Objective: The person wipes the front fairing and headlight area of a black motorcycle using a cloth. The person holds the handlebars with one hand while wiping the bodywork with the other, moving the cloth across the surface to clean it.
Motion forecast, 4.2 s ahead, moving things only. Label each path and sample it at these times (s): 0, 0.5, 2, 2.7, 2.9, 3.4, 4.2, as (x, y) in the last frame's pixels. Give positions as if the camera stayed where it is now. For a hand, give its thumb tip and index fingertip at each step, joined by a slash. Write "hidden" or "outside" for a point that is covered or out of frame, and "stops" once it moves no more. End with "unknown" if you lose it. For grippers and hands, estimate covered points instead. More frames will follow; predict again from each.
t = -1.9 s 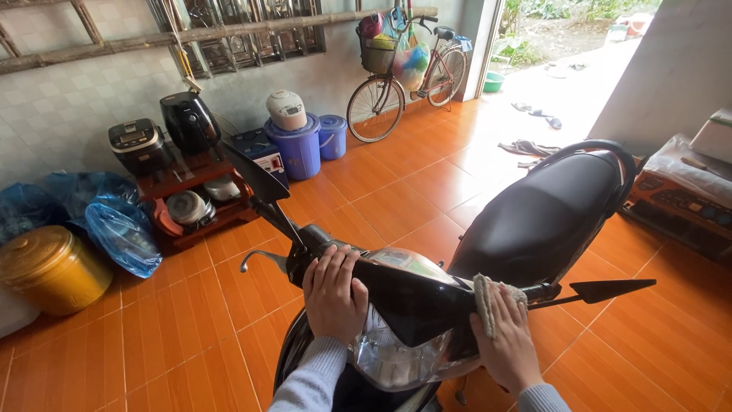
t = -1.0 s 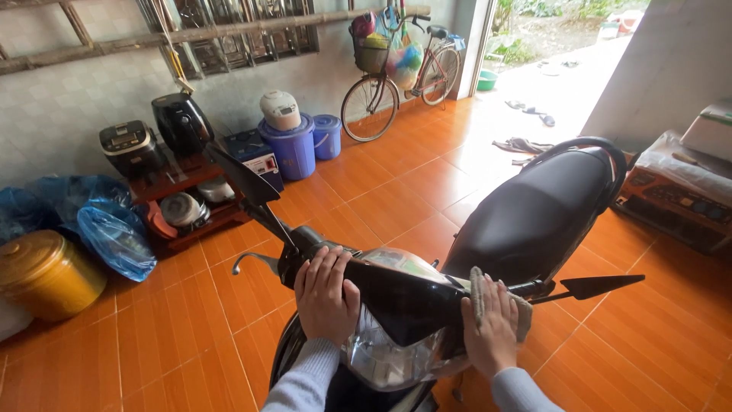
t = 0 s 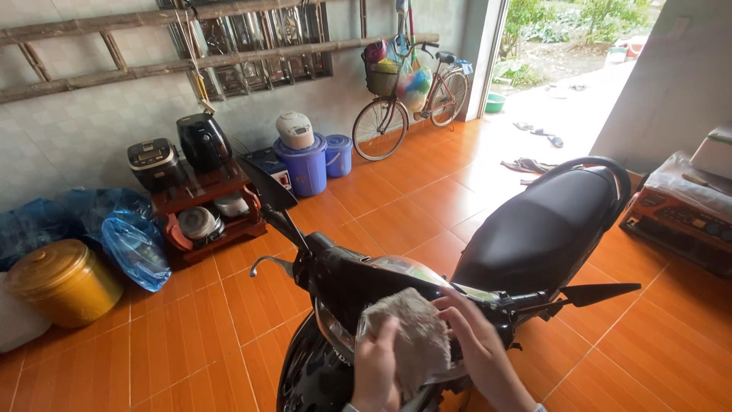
grey-beige cleaning cloth: (407, 334) (389, 297) (323, 265) (329, 295) (328, 263) (324, 276) (326, 266)
left hand: (393, 317)/(398, 320) (423, 322)/(417, 283) (351, 283)/(356, 257) (361, 306)/(360, 274) (360, 264)/(359, 250) (359, 283)/(356, 255) (363, 273)/(362, 250)
right hand: (452, 312)/(437, 292) (426, 361)/(466, 290) (430, 360)/(467, 291) (380, 355)/(423, 276) stops

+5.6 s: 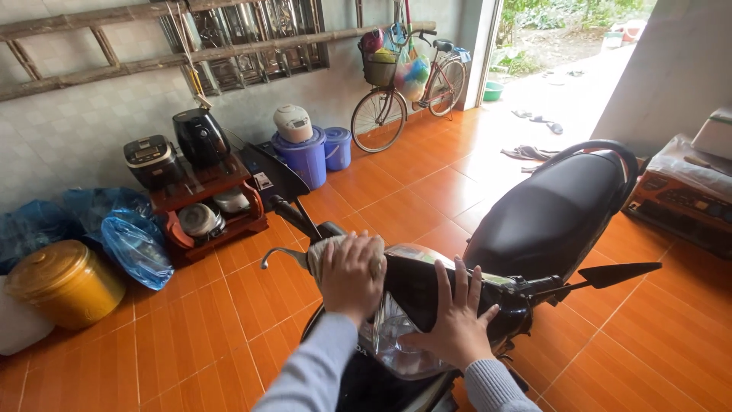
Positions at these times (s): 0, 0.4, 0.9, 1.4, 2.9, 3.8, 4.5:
grey-beige cleaning cloth: (344, 259) (346, 259) (351, 293) (350, 291) (347, 256) (361, 286) (359, 255)
left hand: (387, 264)/(378, 239) (382, 257)/(374, 240) (384, 303)/(379, 265) (382, 300)/(376, 264) (384, 253)/(370, 233) (396, 293)/(388, 258) (402, 255)/(393, 235)
right hand: (398, 345)/(440, 262) (405, 339)/(441, 256) (411, 334)/(439, 262) (412, 333)/(440, 262) (454, 341)/(471, 279) stops

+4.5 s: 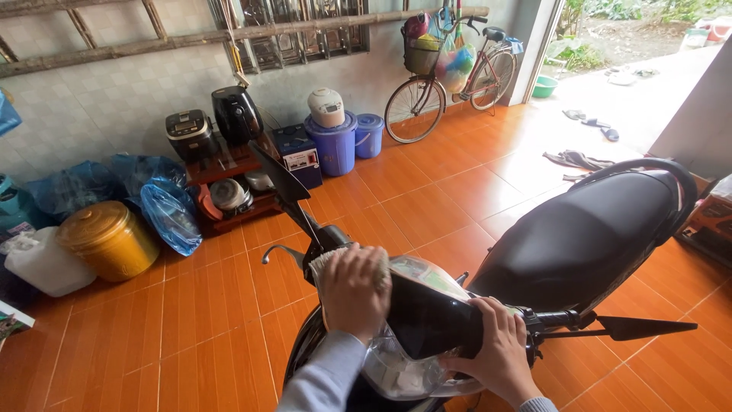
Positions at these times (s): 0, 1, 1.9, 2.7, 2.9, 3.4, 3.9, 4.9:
grey-beige cleaning cloth: (349, 270) (556, 299) (519, 316) (520, 317) (501, 303) (527, 335) (507, 357) (478, 331)
left hand: (394, 276)/(388, 253) (384, 280)/(380, 259) (382, 282)/(381, 262) stops
right hand: (445, 366)/(472, 305) (541, 322)/(548, 291) (492, 324)/(493, 293) (489, 320)/(478, 298) (487, 295)/(463, 288) (493, 354)/(506, 319) (465, 373)/(490, 341) (442, 343)/(461, 312)

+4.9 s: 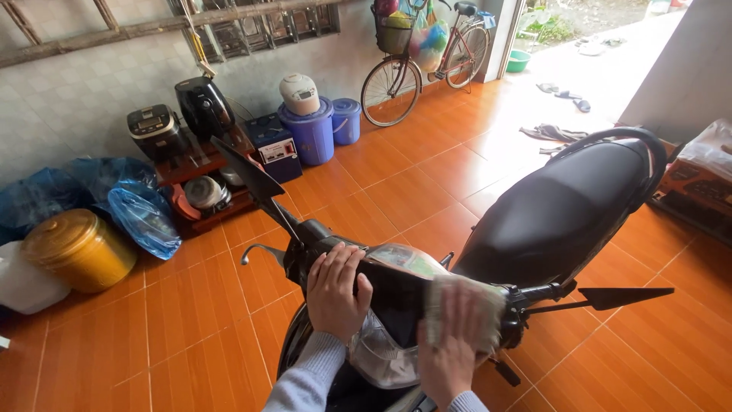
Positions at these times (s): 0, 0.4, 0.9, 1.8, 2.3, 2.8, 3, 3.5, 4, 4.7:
grey-beige cleaning cloth: (465, 312) (499, 312) (516, 304) (475, 352) (495, 329) (476, 314) (431, 306) (498, 325) (504, 305) (496, 333)
right hand: (431, 327)/(448, 295) (469, 330)/(478, 293) (489, 325)/(491, 289) (444, 366)/(457, 335) (460, 347)/(471, 312) (434, 332)/(453, 291) (413, 333)/(397, 300) (476, 346)/(482, 305) (475, 329)/(482, 286) (458, 348)/(474, 316)

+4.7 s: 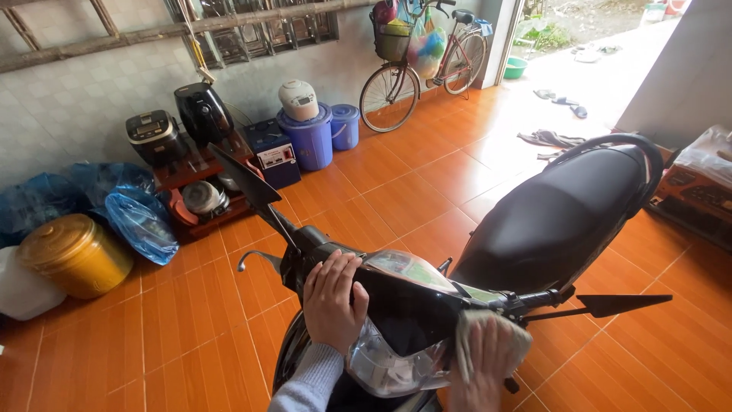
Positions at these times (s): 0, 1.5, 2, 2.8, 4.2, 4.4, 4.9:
grey-beige cleaning cloth: (492, 341) (379, 290) (409, 299) (412, 303) (329, 306) (325, 301) (322, 286)
left hand: (358, 281)/(359, 259) (400, 321)/(408, 290) (443, 329)/(455, 295) (440, 328)/(451, 298) (359, 321)/(359, 291) (353, 313)/(348, 280) (360, 294)/(350, 259)
right hand: (454, 356)/(470, 324) (451, 326)/(461, 288) (434, 361)/(464, 289) (426, 363)/(458, 293) (424, 360)/(449, 284) (421, 365)/(443, 277) (417, 361)/(446, 285)

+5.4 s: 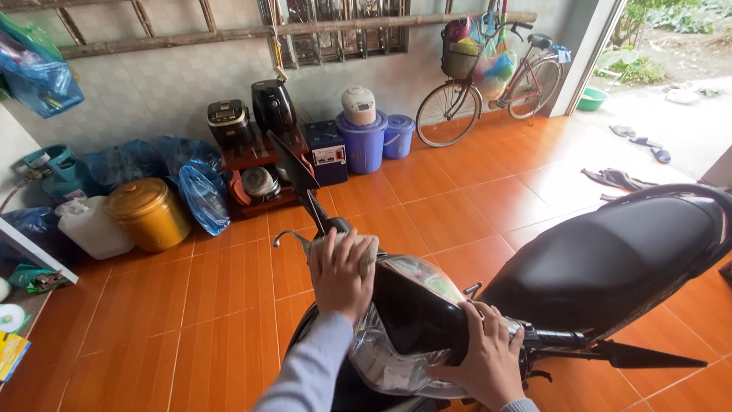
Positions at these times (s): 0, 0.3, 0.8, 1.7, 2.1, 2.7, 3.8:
grey-beige cleaning cloth: (343, 255) (347, 298) (344, 292) (407, 282) (434, 303) (367, 263) outside
left hand: (372, 263)/(369, 242) (372, 310)/(360, 272) (371, 304)/(361, 272) (433, 297)/(432, 282) (455, 319)/(460, 297) (393, 279)/(396, 263) outside
right hand: (430, 374)/(463, 303) (431, 373)/(463, 303) (432, 373)/(464, 304) (430, 376)/(463, 305) (429, 376)/(474, 299) (431, 375)/(472, 309) outside/(350, 407)

